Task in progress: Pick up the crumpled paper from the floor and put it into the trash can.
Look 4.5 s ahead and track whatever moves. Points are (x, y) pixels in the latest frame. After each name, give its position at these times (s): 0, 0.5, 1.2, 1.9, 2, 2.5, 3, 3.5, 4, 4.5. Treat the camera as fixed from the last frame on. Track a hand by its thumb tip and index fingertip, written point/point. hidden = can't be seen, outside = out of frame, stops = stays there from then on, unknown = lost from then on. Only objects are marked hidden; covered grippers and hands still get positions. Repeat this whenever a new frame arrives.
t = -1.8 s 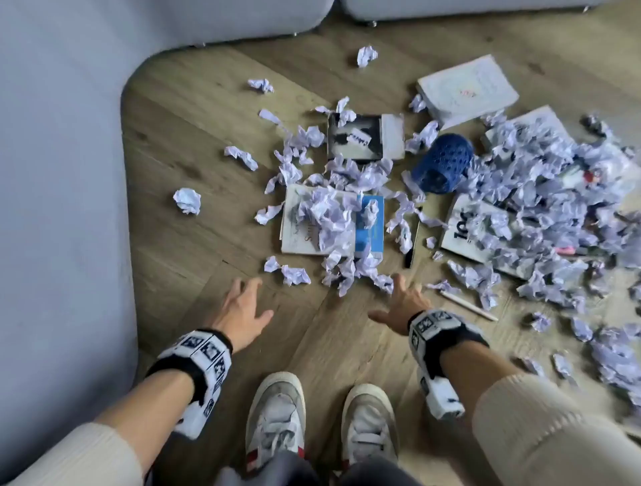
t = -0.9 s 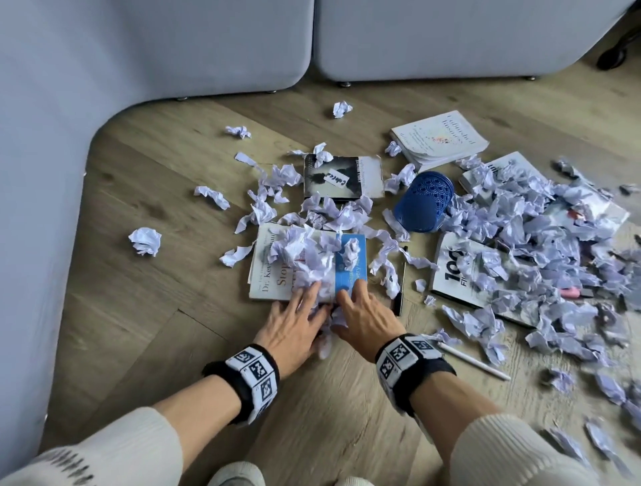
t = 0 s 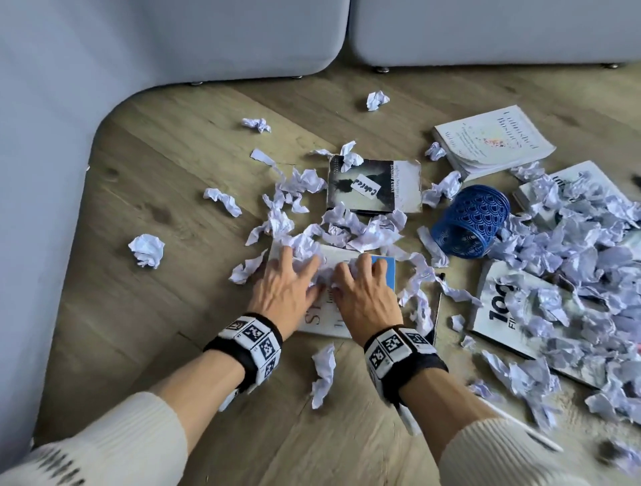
beige trash can: hidden hidden outside outside outside (186, 130) (77, 337) (62, 342) stops
bunch of crumpled paper: (320, 269) (401, 270) outside (120, 362) stops
left hand: (313, 289)/(311, 262) (415, 301)/(396, 282) unknown
right hand: (335, 295)/(346, 279) (422, 327)/(427, 307) unknown

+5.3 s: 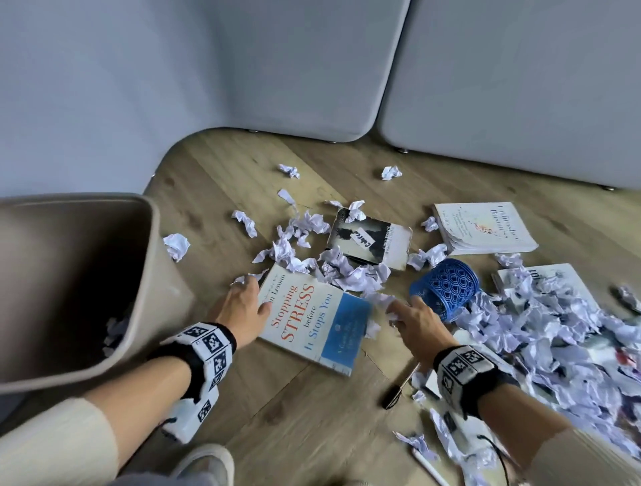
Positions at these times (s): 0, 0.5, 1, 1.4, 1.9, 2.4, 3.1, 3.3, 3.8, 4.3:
bunch of crumpled paper: (285, 253) (301, 246) (306, 250) (324, 229) outside (89, 316) hidden hidden hidden hidden
bunch of crumpled paper: (351, 273) (332, 265) (335, 268) (375, 238) (120, 92) (111, 318) hidden hidden hidden hidden
crumpled paper ball: (176, 246) (176, 246) (176, 246) (176, 246) (176, 246) (176, 246) (176, 246) (176, 246) (204, 232) hidden
twisted crumpled paper: (244, 222) (244, 222) (244, 222) (244, 222) (244, 222) (244, 222) (244, 222) (244, 222) (244, 219) (292, 247)
bunch of crumpled paper: (306, 225) (306, 225) (306, 225) (306, 225) (306, 225) (306, 225) (306, 225) (306, 225) (284, 236) (346, 199)
left hand: (270, 301)/(257, 294) (323, 250)/(285, 232) (302, 252)/(299, 246) (317, 229)/(308, 230) outside outside (268, 248)/(238, 246) (255, 228)/(217, 237) (261, 210)/(225, 204) (289, 211)/(279, 215)
right hand: (399, 321)/(390, 313) (330, 282)/(328, 247) (345, 286)/(334, 266) (371, 242)/(377, 243) (123, 102)/(150, 121) (31, 187)/(40, 181) (320, 263)/(323, 225) (289, 255)/(295, 207) (287, 251)/(295, 241) (347, 204)/(351, 190)

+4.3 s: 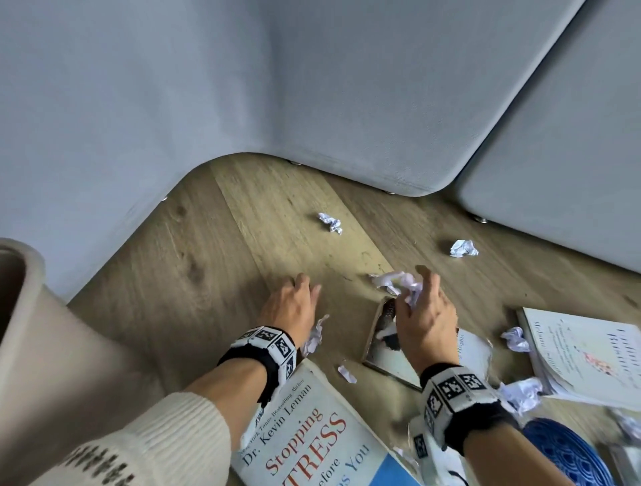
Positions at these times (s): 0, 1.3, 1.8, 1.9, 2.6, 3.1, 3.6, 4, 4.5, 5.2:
twisted crumpled paper: (314, 334) hidden hidden hidden hidden outside hidden hidden hidden hidden
bunch of crumpled paper: (403, 286) (336, 250) (330, 251) (333, 262) (347, 241) outside hidden hidden hidden hidden
left hand: (321, 285)/(305, 285) (270, 290)/(275, 283) (273, 305)/(280, 302) (270, 291)/(278, 287) (286, 315)/(280, 274) outside outside (518, 485)/(485, 465) outside outside
right hand: (405, 295)/(413, 275) (340, 256)/(341, 218) (328, 244)/(337, 243) (332, 257)/(338, 254) (322, 242)/(345, 238) unknown

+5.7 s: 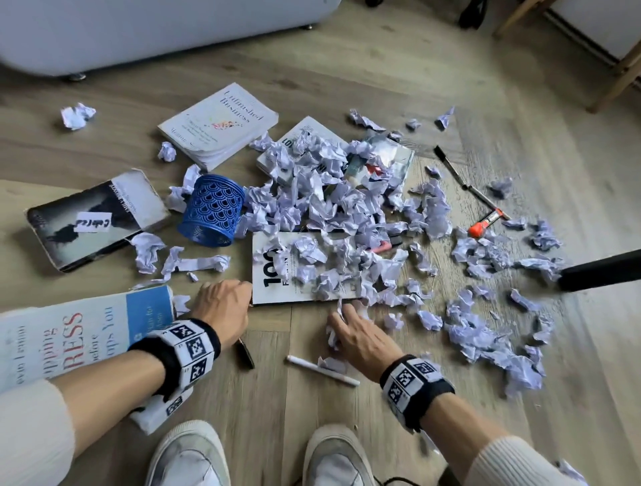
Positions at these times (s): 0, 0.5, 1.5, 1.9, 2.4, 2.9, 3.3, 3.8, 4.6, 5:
bunch of crumpled paper: (486, 339) (472, 338) (474, 321) (439, 298) (420, 289) (394, 303) (422, 230) outside hidden hidden
bunch of crumpled paper: (346, 273) (346, 273) (346, 273) (346, 273) (355, 269) (355, 291) (342, 251) (162, 173) hidden outside
left hand: (236, 299)/(239, 306) (330, 333)/(337, 337) (357, 250)/(366, 254) (382, 352)/(390, 325) (396, 276)/(361, 236) (362, 281)/(372, 277) (341, 253)/(345, 246) (117, 148)/(107, 135) unknown
right hand: (336, 342)/(337, 325) (405, 349)/(422, 349) (483, 304)/(517, 318) (412, 301)/(442, 276) (420, 295)/(432, 276) (383, 294)/(383, 283) (412, 229)/(419, 226) (254, 24)/outside unknown

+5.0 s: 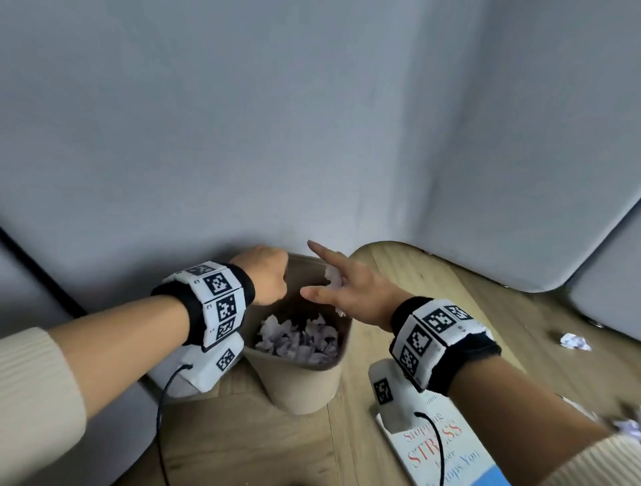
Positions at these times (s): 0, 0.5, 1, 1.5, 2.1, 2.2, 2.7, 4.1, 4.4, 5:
crumpled paper scraps: (542, 468) (542, 468) (542, 468) (542, 468) outside outside outside hidden hidden hidden
large bunch of crumpled paper: outside outside outside outside outside outside outside outside outside (592, 345)
left hand: (274, 283)/(279, 278) (503, 348)/(497, 348) outside/(533, 454) outside/(496, 449) (546, 473)/(554, 477) (557, 483)/(555, 481) outside outside outside (553, 345)/(535, 347)
right hand: (298, 289)/(306, 239) (613, 424)/(598, 417) outside outside outside outside outside outside outside (588, 365)/(599, 372)

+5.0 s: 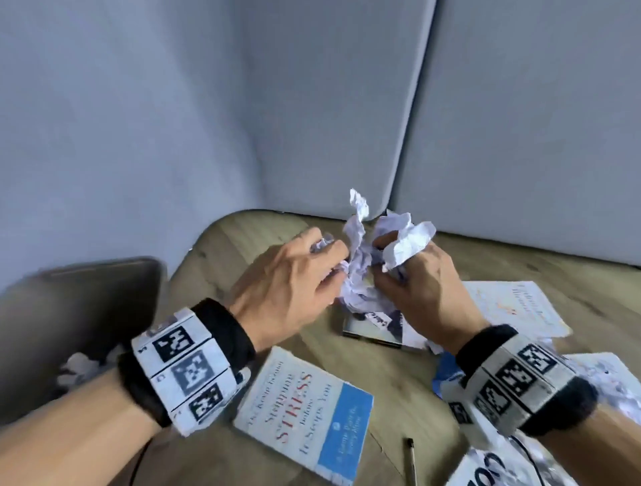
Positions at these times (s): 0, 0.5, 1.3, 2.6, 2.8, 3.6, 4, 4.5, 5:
large bunch of crumpled paper: (376, 256) (37, 305) hidden hidden hidden hidden hidden hidden hidden
crumpled paper piece: hidden hidden hidden (426, 289) (385, 288) (386, 297) (401, 300) hidden hidden
crumpled paper ball: (409, 251) (409, 251) (409, 251) (409, 251) (409, 251) (410, 260) (507, 306) hidden hidden
left hand: (342, 269)/(330, 277) (31, 350)/(31, 350) (266, 268)/(260, 272) (413, 295)/(418, 293) (384, 286)/(378, 291) (388, 308)/(380, 301) (404, 297)/(393, 303) (499, 397)/(507, 382) (482, 406)/(488, 409)
right hand: (386, 273)/(393, 276) (48, 326)/(67, 293) (312, 262)/(300, 260) (454, 322)/(447, 306) (444, 308)/(447, 306) (413, 259)/(415, 264) (498, 305)/(499, 295) (505, 407)/(515, 386) (566, 426)/(575, 455)

